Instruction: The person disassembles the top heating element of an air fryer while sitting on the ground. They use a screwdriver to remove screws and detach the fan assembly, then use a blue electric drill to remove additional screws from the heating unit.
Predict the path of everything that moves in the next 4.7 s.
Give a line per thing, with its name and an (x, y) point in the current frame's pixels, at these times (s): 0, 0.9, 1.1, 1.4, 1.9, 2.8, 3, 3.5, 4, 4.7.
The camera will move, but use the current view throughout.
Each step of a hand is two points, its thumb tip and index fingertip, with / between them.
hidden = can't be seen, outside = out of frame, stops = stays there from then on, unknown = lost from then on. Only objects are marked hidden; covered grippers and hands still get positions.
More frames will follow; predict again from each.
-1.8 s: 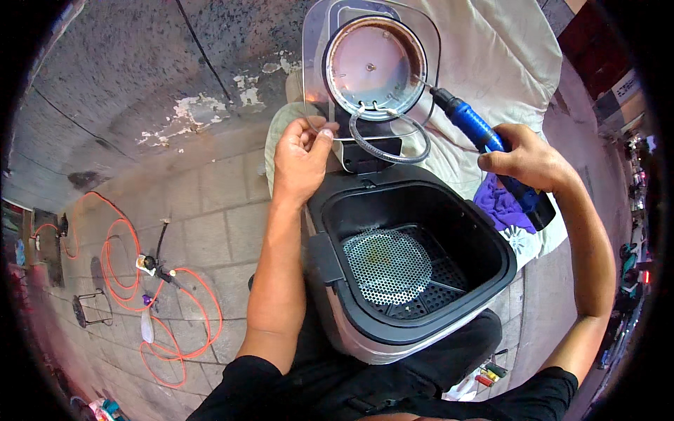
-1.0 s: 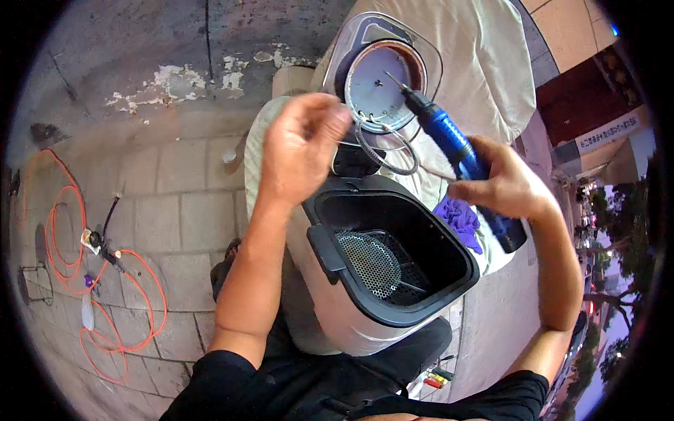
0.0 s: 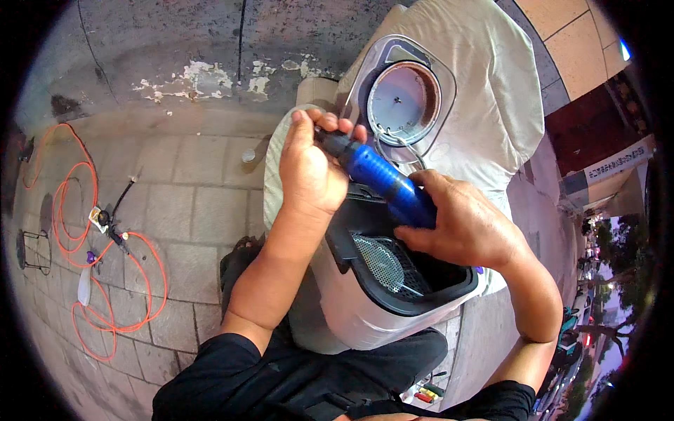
blue electric drill: (392, 186) (390, 182) (389, 181) (388, 185) (464, 183) (478, 169) (481, 175) (479, 175) (481, 165) (482, 165)
left hand: (295, 112)/(316, 115) (265, 109)/(284, 113) (271, 114)/(292, 114) (285, 113)/(307, 114) (338, 116)/(317, 98) (348, 125)/(343, 111) (353, 126)/(351, 108) (370, 150)/(345, 104) (377, 150)/(351, 101) (375, 148)/(354, 101)
right hand: (409, 233)/(417, 185) (418, 227)/(429, 174) (410, 227)/(420, 172) (397, 223)/(408, 172) (457, 210)/(467, 182) (453, 159)/(472, 161) (455, 165)/(470, 168) (460, 177)/(473, 170) (462, 162)/(476, 166) (464, 162)/(476, 163)

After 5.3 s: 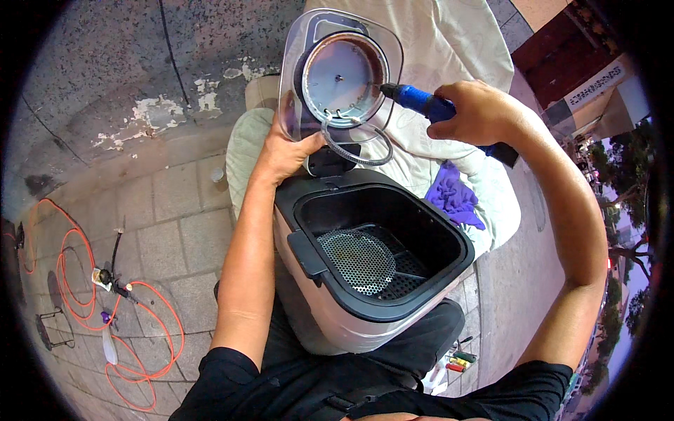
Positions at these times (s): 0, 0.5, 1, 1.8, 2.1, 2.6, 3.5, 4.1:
blue electric drill: (442, 113) (438, 100) (437, 105) (452, 120) (453, 126) (462, 144) (437, 148) (434, 148)
left hand: (329, 136)/(297, 92) (332, 136)/(298, 91) (332, 137)/(299, 92) (327, 137)/(295, 92) (325, 137)/(295, 91) (317, 107)/(310, 93) (225, 109)/(243, 116) (253, 123)/(264, 107)
right hand: (436, 130)/(444, 106) (451, 117)/(448, 91) (450, 119)/(453, 109) (452, 142)/(459, 120) (453, 147)/(458, 125) (473, 168)/(481, 149) (452, 188)/(449, 148) (436, 173)/(446, 149)

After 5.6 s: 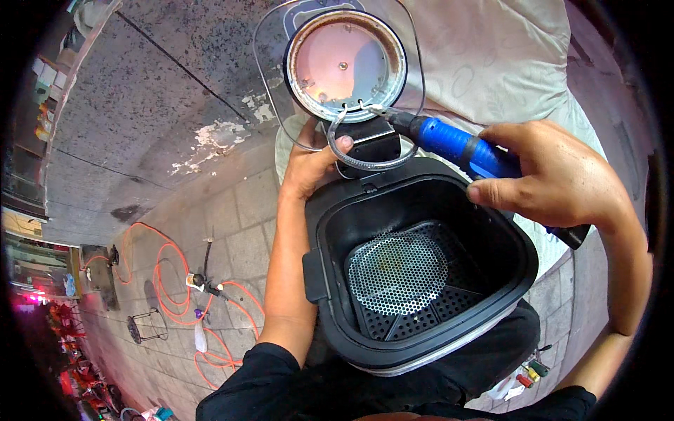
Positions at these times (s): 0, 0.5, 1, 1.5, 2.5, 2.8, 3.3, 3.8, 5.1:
blue electric drill: (479, 158) (460, 137) (452, 134) (452, 133) (441, 138) (445, 144) (481, 147) (541, 212) (511, 219)
left hand: (352, 138)/(331, 111) (356, 139)/(335, 112) (356, 141)/(332, 114) (355, 140)/(335, 114) (355, 142)/(332, 115) (354, 141)/(338, 111) (354, 140)/(341, 108) (300, 148)/(288, 130) (339, 100)/(334, 101)
right hand: (486, 190)/(509, 169) (448, 160)/(484, 143) (437, 157)/(472, 144) (425, 162)/(465, 135) (407, 142)/(452, 145) (405, 151)/(451, 139) (453, 161)/(498, 153) (536, 229)/(549, 217) (507, 232)/(516, 231)

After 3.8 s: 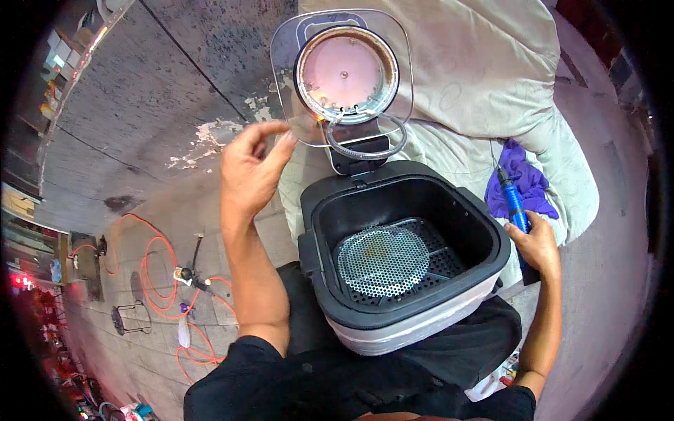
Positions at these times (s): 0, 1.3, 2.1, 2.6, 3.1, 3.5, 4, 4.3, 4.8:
blue electric drill: (517, 213) (489, 223) (489, 221) (489, 216) (489, 216) (502, 283) stops
small metal screw: hidden hidden hidden hidden hidden (270, 199) (305, 205) (310, 211) (332, 192)
left hand: (296, 143)/(286, 128) (331, 106)/(327, 107) (292, 102)/(303, 123) (233, 196)/(243, 192) (247, 197)/(250, 187) (217, 174)/(288, 151) (229, 165)/(325, 152) (226, 172)/(328, 152) (255, 122)/(374, 129)
right hand: (511, 227)/(524, 217) (485, 234)/(494, 234) (484, 239)/(497, 227) (485, 237)/(502, 222) (488, 236)/(504, 220) (436, 179)/(429, 163) (349, 199)/(318, 172) (355, 203)/(335, 184) (350, 185)/(353, 173)

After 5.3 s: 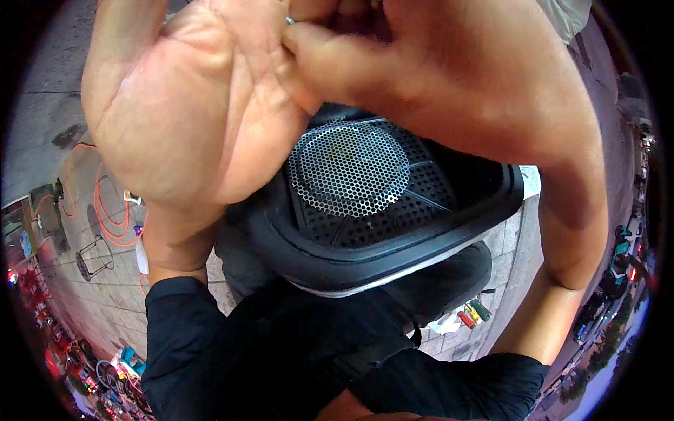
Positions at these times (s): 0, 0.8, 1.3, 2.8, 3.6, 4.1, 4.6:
right hand: (372, 116)/(394, 99) (470, 92)/(473, 98) (478, 90)/(476, 90) outside/(407, 2) outside outside outside

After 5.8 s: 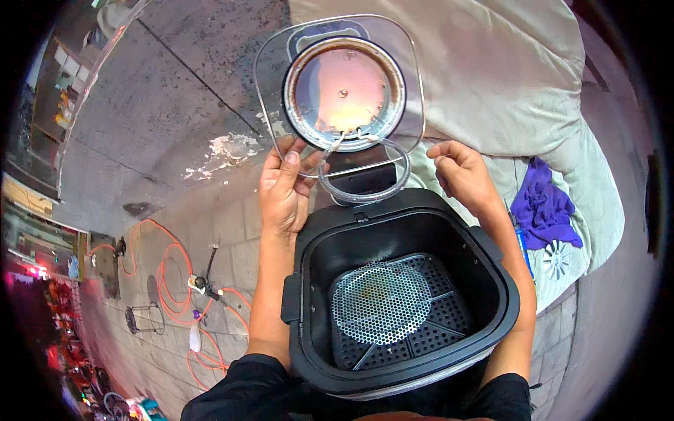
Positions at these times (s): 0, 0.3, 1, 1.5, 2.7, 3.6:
right hand: (439, 162)/(430, 158) (431, 150)/(421, 147) (430, 148)/(421, 145) (373, 120)/(375, 112) (340, 129)/(342, 122) (406, 126)/(398, 112)

